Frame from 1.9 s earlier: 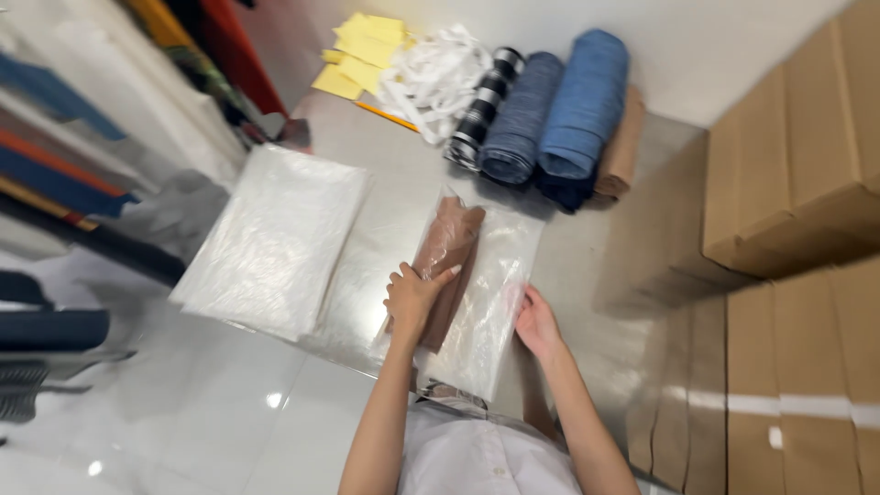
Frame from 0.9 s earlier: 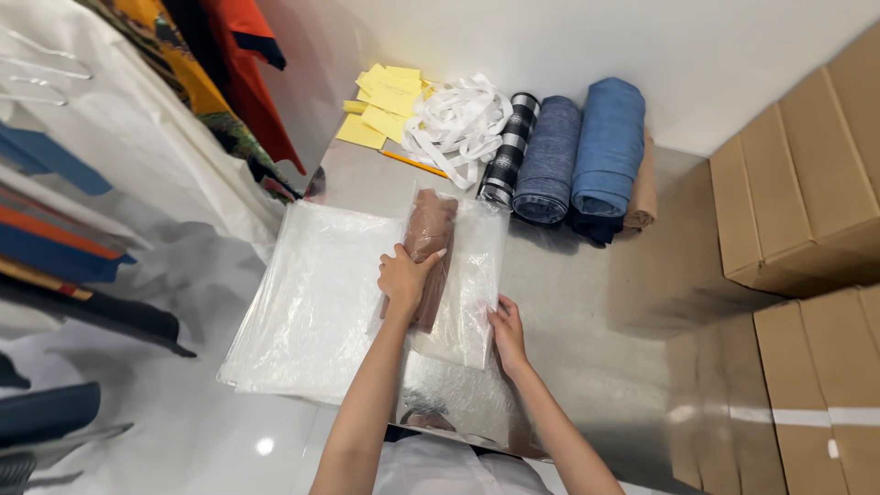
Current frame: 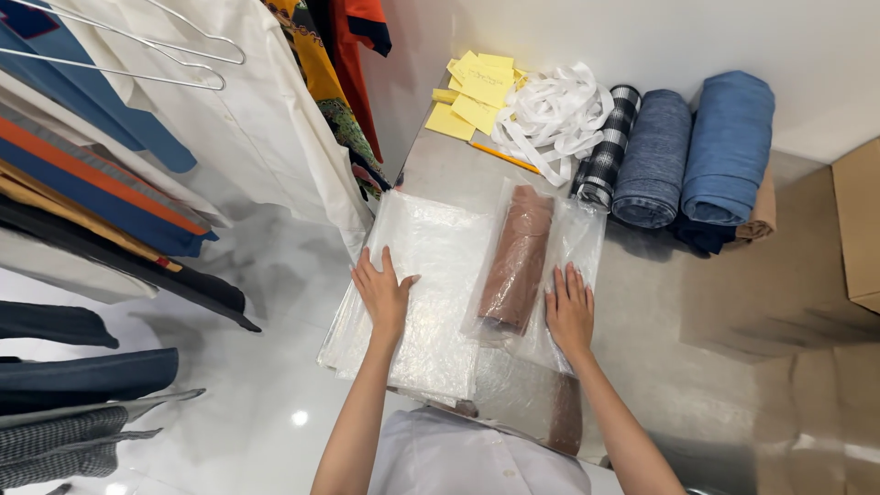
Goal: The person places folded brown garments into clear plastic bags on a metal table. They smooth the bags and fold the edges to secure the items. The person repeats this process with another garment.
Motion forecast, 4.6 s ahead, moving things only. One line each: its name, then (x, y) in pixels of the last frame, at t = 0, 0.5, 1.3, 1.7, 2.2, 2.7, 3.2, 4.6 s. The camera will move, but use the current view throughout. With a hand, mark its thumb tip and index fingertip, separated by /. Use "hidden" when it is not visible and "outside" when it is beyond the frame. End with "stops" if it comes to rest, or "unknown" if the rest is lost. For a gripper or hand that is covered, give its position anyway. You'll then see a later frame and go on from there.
clear plastic zip bag: (413, 294) (415, 298) (423, 265) (682, 313) (668, 347) (668, 345) (660, 342) (608, 324)
left hand: (414, 277)/(385, 248) (417, 287)/(386, 269) (406, 252)/(414, 234) (674, 289)/(660, 264) (679, 356)/(673, 337) (715, 395)/(683, 371) (692, 360)/(686, 367) (678, 366)/(673, 350)
right hand: (549, 292)/(555, 268) (550, 296)/(556, 273) (572, 278)/(570, 266) (743, 311)/(704, 299) (736, 368)/(739, 347) (725, 385)/(724, 358) (754, 382)/(760, 363) (733, 436)/(728, 424)

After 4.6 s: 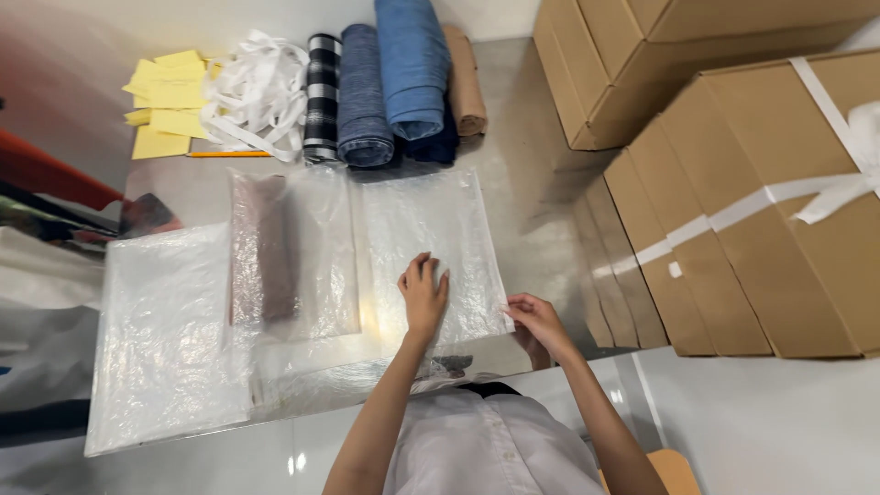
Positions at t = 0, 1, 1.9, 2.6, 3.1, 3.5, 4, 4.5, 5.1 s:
clear plastic zip bag: (378, 268) (359, 271) (369, 274) (365, 277) (334, 272) (325, 286) (345, 292) (354, 290) (363, 275)
left hand: (448, 274)/(438, 262) (472, 262)/(469, 275) (484, 300)/(480, 300) (451, 298)/(457, 302) (327, 317)/(338, 326) (334, 309)/(338, 314) (433, 279)/(418, 293) (438, 267)/(442, 290) (365, 268)/(372, 277)
right hand: (506, 310)/(504, 301) (477, 328)/(482, 333) (478, 290)/(484, 305) (471, 263)/(482, 269) (458, 176)/(462, 182) (419, 206)/(428, 226) (431, 281)/(426, 282) (446, 287)/(447, 288) (481, 258)/(483, 259)

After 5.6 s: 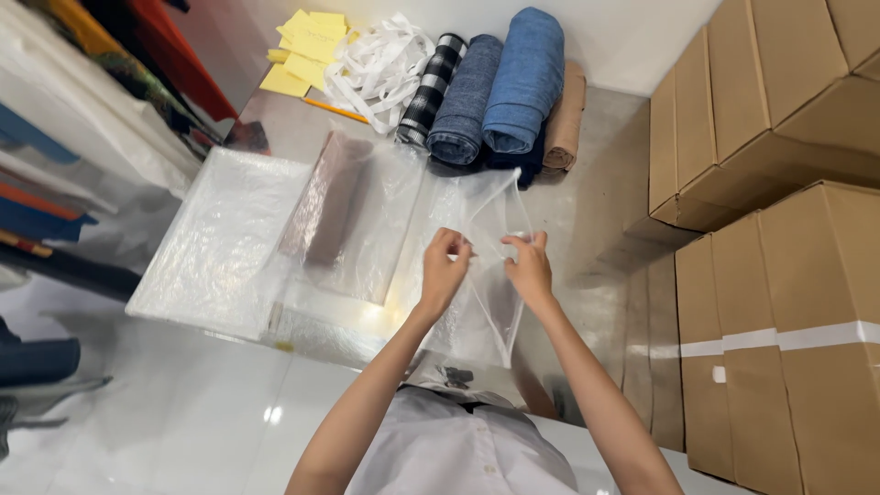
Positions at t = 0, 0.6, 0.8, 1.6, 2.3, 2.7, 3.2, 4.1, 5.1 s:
clear plastic zip bag: (410, 247) (411, 229) (410, 228) (402, 218) (403, 235) (412, 245) (408, 251) (407, 259) (439, 257)
tan rolled garment: (565, 117) (565, 117) (565, 117) (571, 112) (566, 180) (553, 243) (558, 241) (528, 300) (484, 251)
left hand: (471, 245)/(466, 253) (485, 225)/(506, 197) (495, 216)/(499, 206) (495, 200)/(483, 207) (503, 237)/(492, 226) (508, 289)/(505, 271) (503, 312)/(498, 299) (508, 312)/(500, 307) (542, 314)/(536, 305)
right hand: (509, 264)/(504, 244) (560, 222)/(563, 219) (571, 194)/(574, 196) (558, 122)/(573, 159) (559, 205)/(599, 227) (546, 284)/(575, 289) (537, 235)/(574, 218) (526, 298)/(511, 289) (477, 236)/(486, 247)

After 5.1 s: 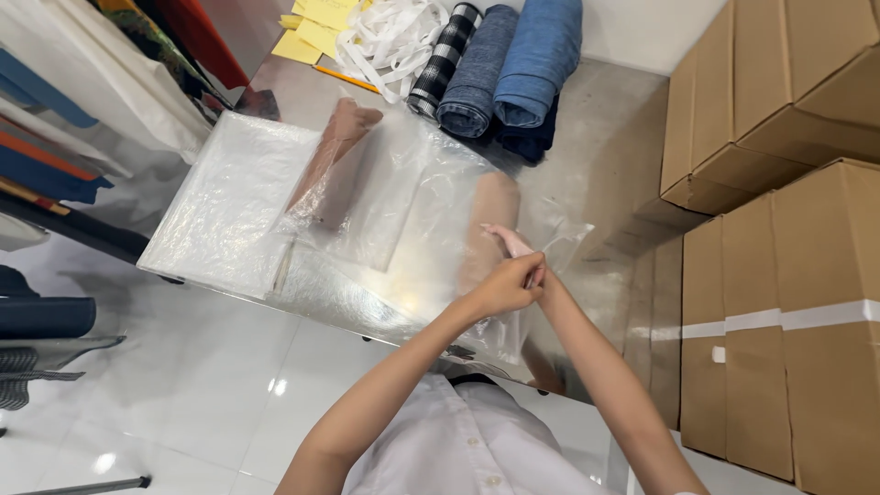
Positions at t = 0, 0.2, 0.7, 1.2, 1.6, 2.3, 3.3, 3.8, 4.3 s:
clear plastic zip bag: (440, 231) (466, 229) (473, 273) (503, 300) (525, 333) (544, 311) (501, 308) (490, 308) (496, 313)
tan rolled garment: (488, 231) (474, 235) (479, 252) (508, 264) (511, 253) (519, 242) (491, 208) (488, 215) (497, 233)
left hand: (540, 292)/(534, 282) (550, 296)/(548, 282) (546, 374)/(566, 343) (546, 368)/(584, 358) (585, 410)/(623, 404) (467, 297)/(457, 292) (446, 314)/(443, 321) (440, 340)/(433, 351) (429, 343)/(434, 344)
right hand: (481, 215)/(490, 227) (480, 222)/(486, 231) (478, 221)/(498, 239) (513, 257)/(533, 278) (514, 227)/(527, 245) (513, 209)/(515, 223) (532, 310)/(531, 300) (632, 414)/(628, 413) (630, 415)/(636, 419)

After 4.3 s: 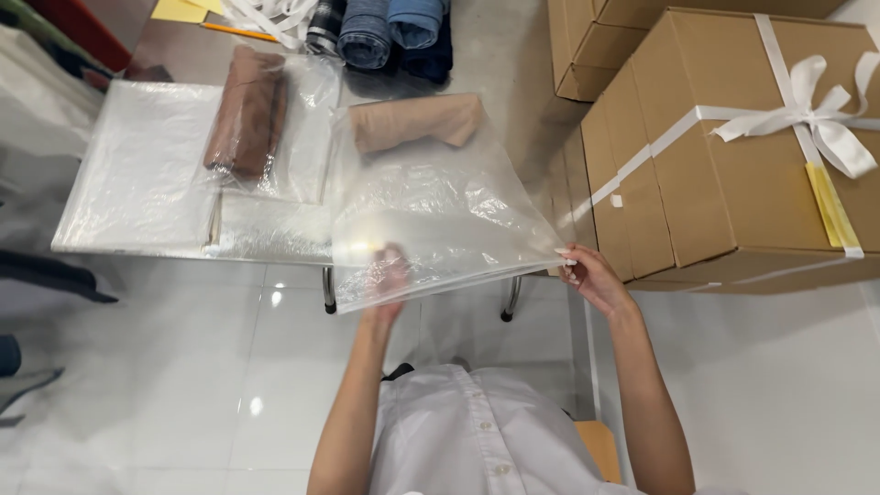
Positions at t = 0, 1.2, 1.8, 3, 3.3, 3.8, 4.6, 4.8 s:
clear plastic zip bag: (433, 199) (436, 202) (452, 198) (437, 206) (441, 175) (426, 103) (425, 146) (421, 149)
tan rolled garment: (417, 122) (431, 127) (437, 134) (420, 126) (425, 115) (423, 102) (423, 117) (421, 120)
left hand: (381, 245)/(386, 245) (535, 269)/(538, 284) (372, 312)/(381, 325) (347, 207)/(338, 217) (335, 160)/(340, 169) (322, 44)/(329, 58) (341, 162)/(343, 182) (354, 149)/(353, 169)
right hand: (561, 254)/(566, 255) (537, 262)/(551, 281) (583, 225)/(597, 247) (506, 175)/(507, 183) (530, 127)/(530, 133) (529, 42)/(524, 48) (506, 144)/(507, 161) (491, 139)/(495, 151)

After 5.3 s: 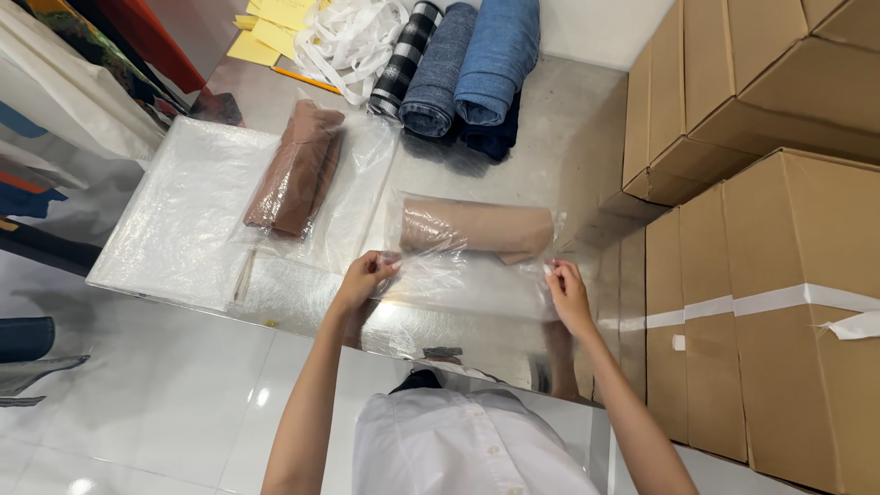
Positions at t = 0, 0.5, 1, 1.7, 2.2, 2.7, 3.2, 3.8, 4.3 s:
left hand: (405, 268)/(392, 269) (422, 220)/(414, 192) (468, 269)/(482, 240) (465, 277)/(480, 250) (467, 283)/(481, 254) (463, 287)/(478, 259) (422, 277)/(434, 255) (445, 235)/(406, 214) (442, 237)/(404, 213)
right hand: (548, 269)/(554, 280) (548, 239)/(555, 228) (466, 265)/(470, 238) (466, 276)/(470, 249) (466, 283)/(470, 253) (466, 284)/(467, 256) (522, 291)/(515, 265) (503, 251)/(550, 234) (508, 254)/(553, 235)

